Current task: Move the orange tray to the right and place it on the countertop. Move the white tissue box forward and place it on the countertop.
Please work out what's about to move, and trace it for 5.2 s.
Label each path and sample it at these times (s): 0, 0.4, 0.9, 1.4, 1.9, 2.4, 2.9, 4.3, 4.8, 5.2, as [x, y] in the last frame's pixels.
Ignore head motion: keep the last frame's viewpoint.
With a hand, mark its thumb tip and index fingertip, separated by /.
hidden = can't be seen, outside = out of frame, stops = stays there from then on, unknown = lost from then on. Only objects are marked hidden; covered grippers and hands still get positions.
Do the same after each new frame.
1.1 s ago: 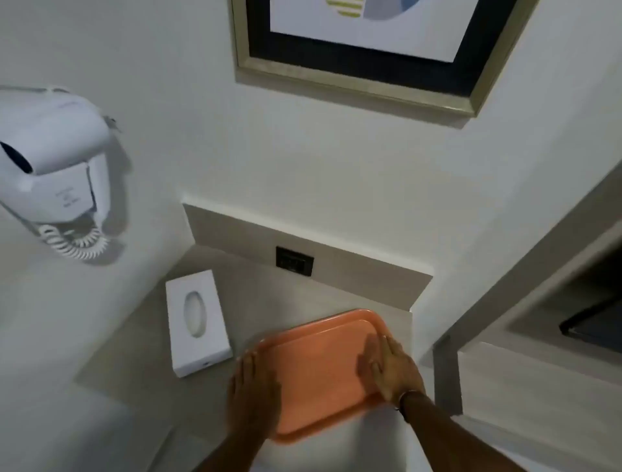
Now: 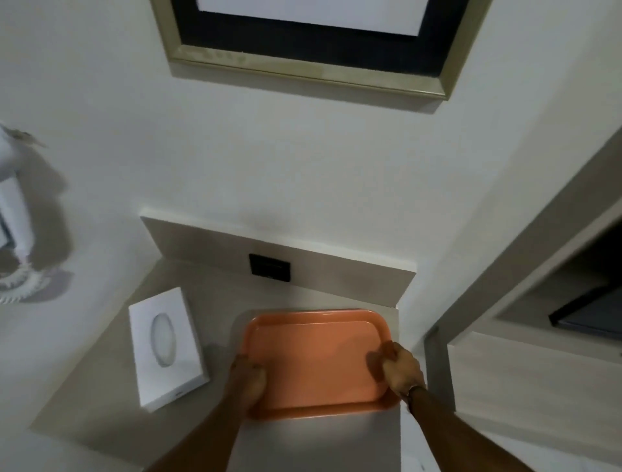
orange plastic tray: [317, 363] [327, 361] [326, 360] [327, 358] [332, 352] [339, 333] stops
white tissue box: [166, 347] [166, 347] [166, 347] [166, 347] [166, 347] [166, 347] [166, 347] [169, 341] [161, 318] [162, 294]
left hand: [257, 371]/[251, 363] [273, 344]/[264, 340] [283, 343]/[262, 318] [303, 437]/[301, 388] [306, 440]/[305, 387] [313, 409]/[313, 362] [304, 418]/[302, 369] [156, 386]/[131, 360] [138, 360]/[125, 330] [128, 329]/[125, 301]
right hand: [380, 349]/[379, 354] [393, 375]/[389, 365] [388, 375]/[398, 366] [319, 431]/[339, 397] [322, 432]/[345, 398] [328, 402]/[351, 373] [323, 412]/[346, 377] [175, 381]/[187, 352] [155, 355]/[174, 332] [152, 328]/[172, 312]

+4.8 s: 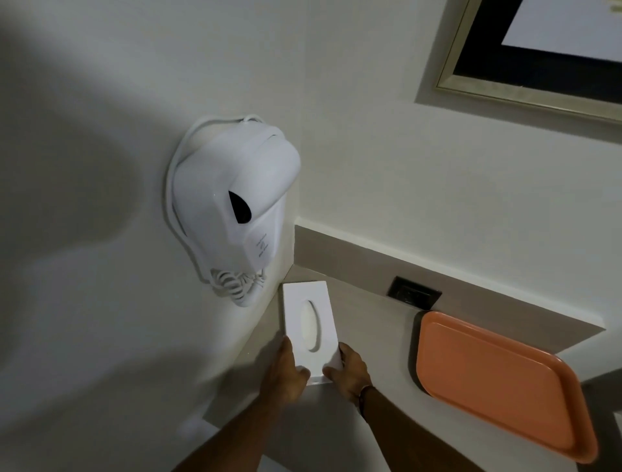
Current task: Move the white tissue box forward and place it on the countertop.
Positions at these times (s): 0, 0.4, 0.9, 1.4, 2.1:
white tissue box: [311, 329] [306, 304] [306, 303] [304, 303] [294, 294]
left hand: [309, 372]/[291, 338] [294, 338]/[284, 308] [295, 335]/[282, 303] [306, 372]/[303, 331] [280, 356]/[277, 314]
right hand: [323, 371]/[333, 348] [312, 341]/[324, 325] [309, 341]/[332, 320] [325, 368]/[314, 329] [297, 361]/[289, 320]

